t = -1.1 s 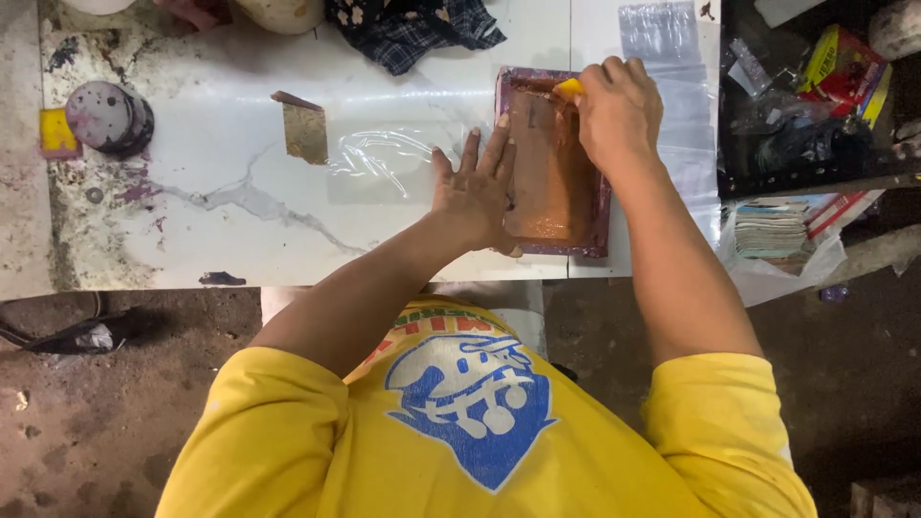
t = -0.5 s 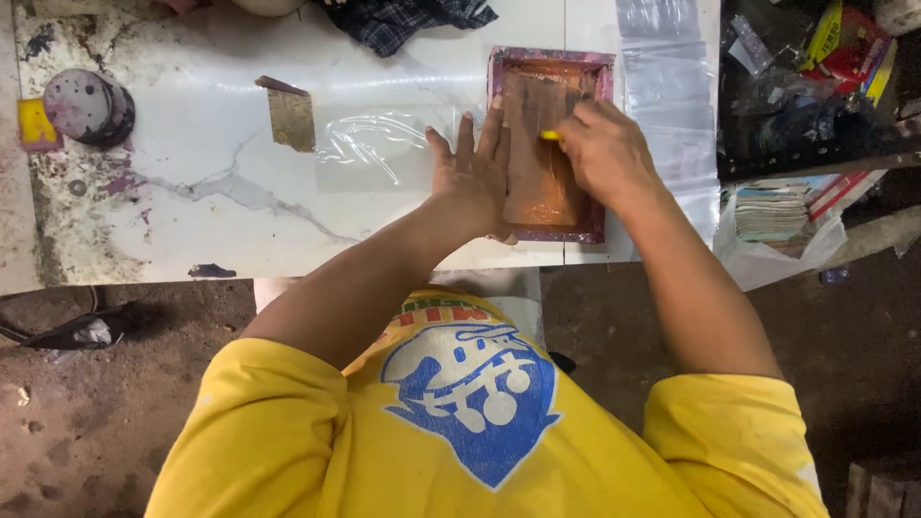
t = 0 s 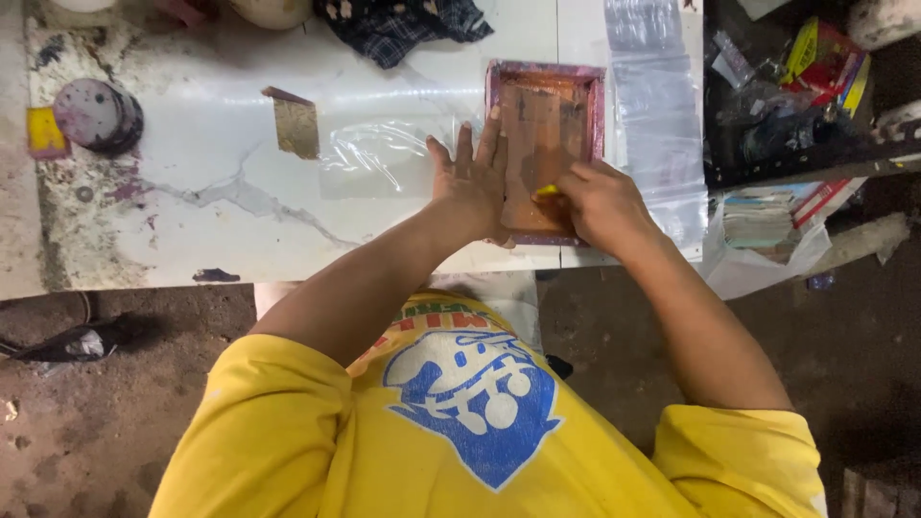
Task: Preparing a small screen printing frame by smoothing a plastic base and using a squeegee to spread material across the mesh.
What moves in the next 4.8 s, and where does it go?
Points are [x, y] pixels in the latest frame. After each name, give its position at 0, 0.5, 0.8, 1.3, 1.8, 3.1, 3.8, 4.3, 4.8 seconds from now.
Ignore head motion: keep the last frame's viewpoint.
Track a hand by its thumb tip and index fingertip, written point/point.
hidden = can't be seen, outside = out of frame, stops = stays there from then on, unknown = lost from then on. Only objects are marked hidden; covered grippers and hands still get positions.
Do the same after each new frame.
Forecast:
small yellow squeegee: [548, 191] [554, 109] [558, 93] [537, 153] [541, 211] [541, 99] [540, 211] [549, 103] [549, 87]
right hand: [567, 194]/[559, 196] [557, 120]/[564, 115] [561, 105]/[572, 105] [548, 155]/[555, 162] [555, 209]/[560, 216] [560, 100]/[549, 99] [553, 209]/[555, 214] [555, 110]/[562, 109] [569, 96]/[546, 83]

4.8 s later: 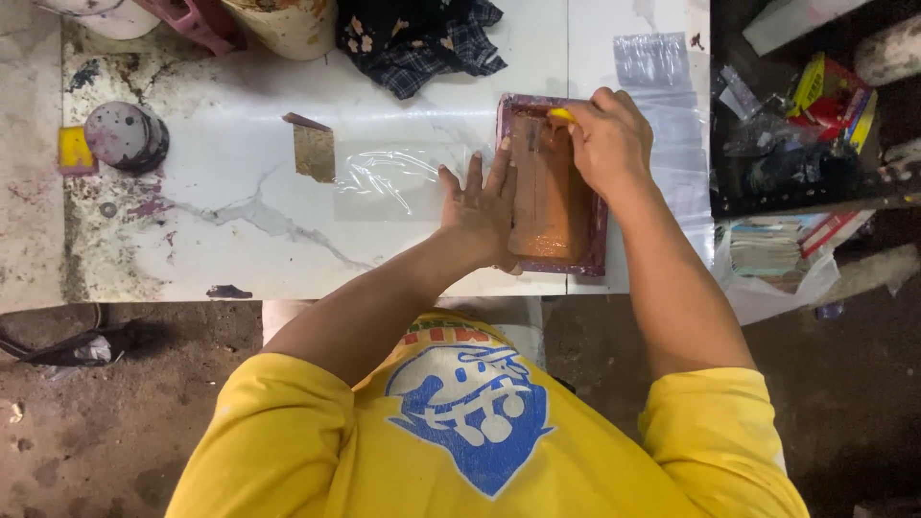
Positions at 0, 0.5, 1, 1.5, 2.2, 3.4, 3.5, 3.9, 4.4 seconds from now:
small yellow squeegee: [561, 115] [554, 179] [565, 216] [545, 122] [553, 246] [566, 116] [563, 121] [555, 215] [550, 248]
right hand: [581, 124]/[559, 111] [567, 185]/[562, 187] [569, 227]/[571, 221] [561, 122]/[550, 120] [563, 243]/[569, 247] [582, 124]/[580, 127] [578, 126]/[576, 131] [565, 220]/[568, 222] [558, 251]/[558, 243]

